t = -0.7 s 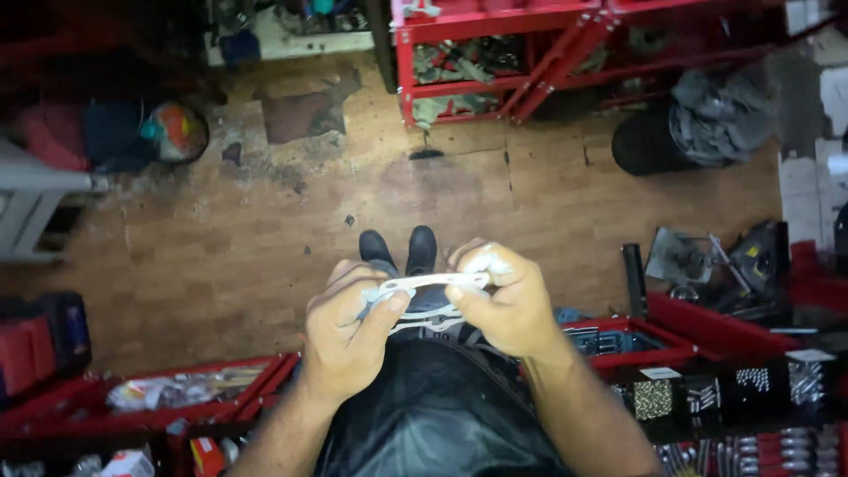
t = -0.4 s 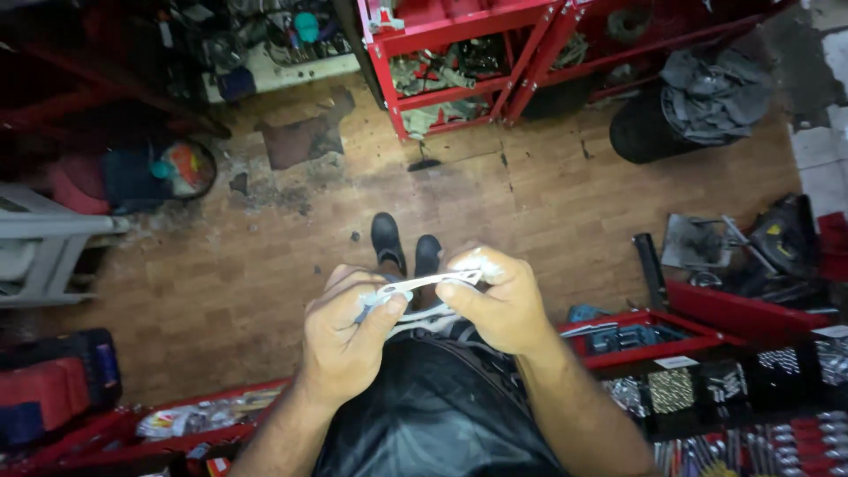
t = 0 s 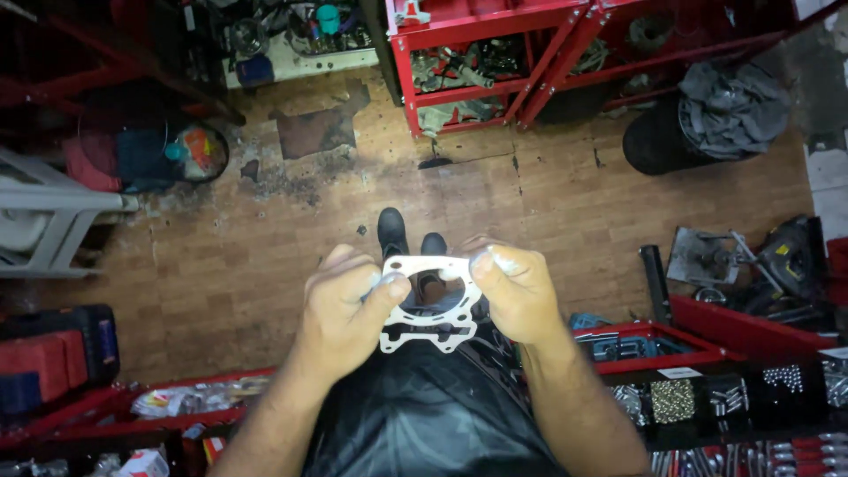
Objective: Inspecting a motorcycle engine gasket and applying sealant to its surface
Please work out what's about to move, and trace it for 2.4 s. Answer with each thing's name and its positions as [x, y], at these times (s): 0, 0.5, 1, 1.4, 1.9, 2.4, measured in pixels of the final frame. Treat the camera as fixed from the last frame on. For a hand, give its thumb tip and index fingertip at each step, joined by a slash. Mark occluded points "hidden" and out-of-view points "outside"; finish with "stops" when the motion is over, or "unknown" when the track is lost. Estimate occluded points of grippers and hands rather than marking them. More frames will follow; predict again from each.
white engine cylinder gasket: [431, 299] [432, 288] [420, 266] [427, 271] [425, 277] [433, 254]
left hand: [405, 282]/[377, 308] [404, 284]/[377, 299] [413, 288]/[386, 313] [404, 291]/[378, 319] [388, 276]/[375, 305] [416, 280]/[403, 292]
right hand: [471, 253]/[468, 284] [460, 282]/[473, 297] [456, 287]/[469, 297] [477, 280]/[476, 301] [482, 276]/[473, 292] [486, 267]/[480, 283]

